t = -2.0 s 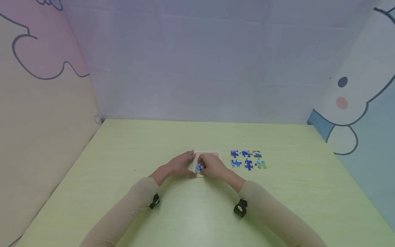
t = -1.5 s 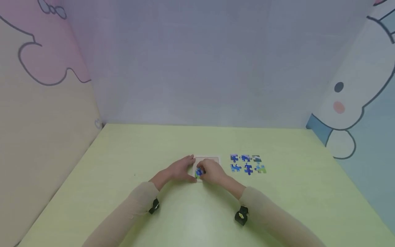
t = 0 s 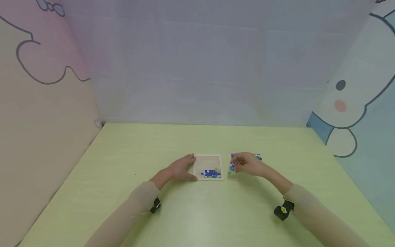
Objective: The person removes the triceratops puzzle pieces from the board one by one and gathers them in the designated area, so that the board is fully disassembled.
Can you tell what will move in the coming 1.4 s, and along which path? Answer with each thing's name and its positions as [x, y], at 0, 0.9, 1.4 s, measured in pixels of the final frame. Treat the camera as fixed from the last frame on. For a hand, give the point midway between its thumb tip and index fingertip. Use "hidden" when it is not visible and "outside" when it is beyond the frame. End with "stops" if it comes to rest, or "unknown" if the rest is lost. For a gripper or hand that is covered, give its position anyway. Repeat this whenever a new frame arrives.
blue puzzle corner piece with green edge: [232, 169] [238, 176] [239, 177]
right hand: [231, 168] [236, 174] [237, 173]

